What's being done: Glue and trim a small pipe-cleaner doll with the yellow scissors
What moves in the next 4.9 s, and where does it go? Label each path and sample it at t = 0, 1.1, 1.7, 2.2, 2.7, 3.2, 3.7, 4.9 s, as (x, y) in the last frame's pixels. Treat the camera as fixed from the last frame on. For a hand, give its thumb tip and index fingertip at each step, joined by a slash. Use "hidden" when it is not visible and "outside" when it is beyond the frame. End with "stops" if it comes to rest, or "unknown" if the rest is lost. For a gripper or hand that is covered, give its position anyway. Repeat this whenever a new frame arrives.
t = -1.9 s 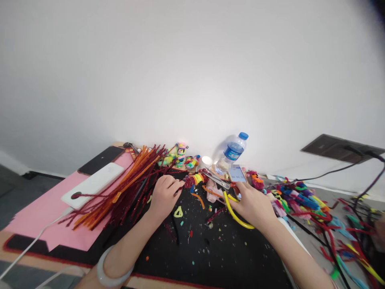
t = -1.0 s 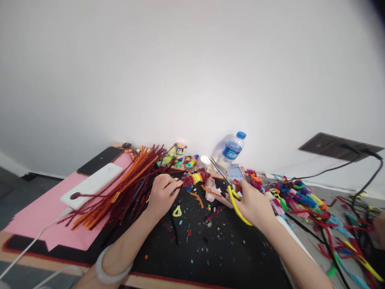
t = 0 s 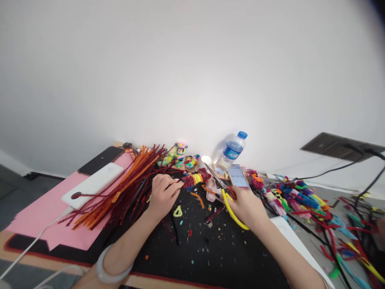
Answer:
yellow-handled scissors: (225, 193) (240, 181) (220, 182) (226, 178) (228, 175) (226, 176) (221, 175) (220, 174)
pipe-cleaner doll with dark red hair and orange dress: (194, 179) (185, 175) (205, 181) (208, 179) (210, 177) (208, 177) (204, 177) (203, 177)
left hand: (178, 185)/(182, 185) (180, 183)/(178, 175) (196, 204)/(194, 191) (177, 178)/(176, 184) (175, 176)/(173, 193) (184, 184)/(176, 190) (180, 180)/(183, 181) (174, 177)/(176, 174)
right hand: (224, 193)/(233, 198) (234, 183)/(239, 191) (197, 190)/(203, 184) (204, 184)/(211, 180) (209, 183)/(213, 174) (206, 184)/(213, 178) (201, 183)/(211, 180) (200, 184)/(208, 180)

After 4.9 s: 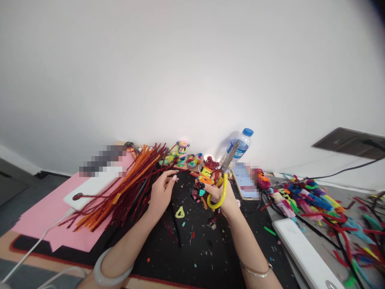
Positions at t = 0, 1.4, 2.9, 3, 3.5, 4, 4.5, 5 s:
pipe-cleaner doll with dark red hair and orange dress: (205, 177) (203, 178) (209, 176) (208, 176) (210, 178) (208, 177) (208, 176) (213, 176)
left hand: (175, 177)/(177, 175) (191, 191)/(190, 201) (202, 205)/(196, 200) (202, 201)/(196, 203) (182, 177)/(183, 185) (197, 196)/(201, 195) (197, 197)/(197, 203) (173, 177)/(175, 181)
right hand: (203, 185)/(211, 180) (201, 189)/(207, 181) (210, 181)/(213, 178) (209, 182)/(211, 179) (210, 182)/(213, 180) (205, 184)/(213, 179) (204, 184)/(212, 180) (210, 180)/(219, 180)

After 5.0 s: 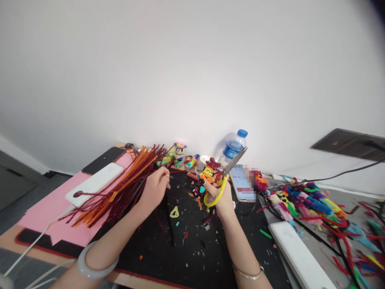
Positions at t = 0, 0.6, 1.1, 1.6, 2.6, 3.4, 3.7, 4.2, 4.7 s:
yellow-handled scissors: (223, 177) (225, 176) (232, 175) (229, 176) (229, 176) (237, 175) (236, 176) (232, 178) (223, 181)
pipe-cleaner doll with dark red hair and orange dress: (207, 177) (209, 176) (215, 174) (212, 175) (212, 173) (218, 173) (217, 173) (212, 176) (203, 183)
left hand: (168, 177)/(169, 181) (151, 160)/(150, 162) (144, 171)/(141, 177) (199, 202)/(193, 197) (194, 200)/(195, 188) (151, 168)/(155, 167) (163, 174)/(162, 161) (174, 176)/(176, 169) (173, 175)/(177, 165)
right hand: (203, 181)/(213, 180) (204, 180)/(215, 181) (211, 177)/(221, 179) (208, 178)/(216, 180) (211, 176)/(215, 172) (218, 175)/(221, 171) (215, 177)/(217, 172) (211, 180)/(218, 178) (200, 191)/(210, 187)

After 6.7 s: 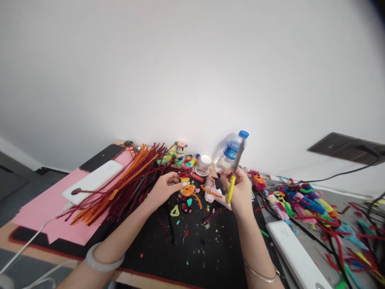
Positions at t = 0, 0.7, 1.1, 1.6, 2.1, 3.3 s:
yellow-handled scissors: (233, 173) (209, 180) (204, 180) (226, 174) (241, 180) (220, 204)
left hand: (186, 184)/(181, 182) (186, 187)/(187, 179) (188, 191)/(189, 183) (185, 189)/(187, 180) (181, 182)/(185, 174) (188, 191)/(189, 178)
right hand: (220, 175)/(227, 175) (199, 185)/(206, 181) (198, 186)/(204, 183) (217, 177)/(223, 177) (229, 182)/(236, 184) (219, 209)/(230, 210)

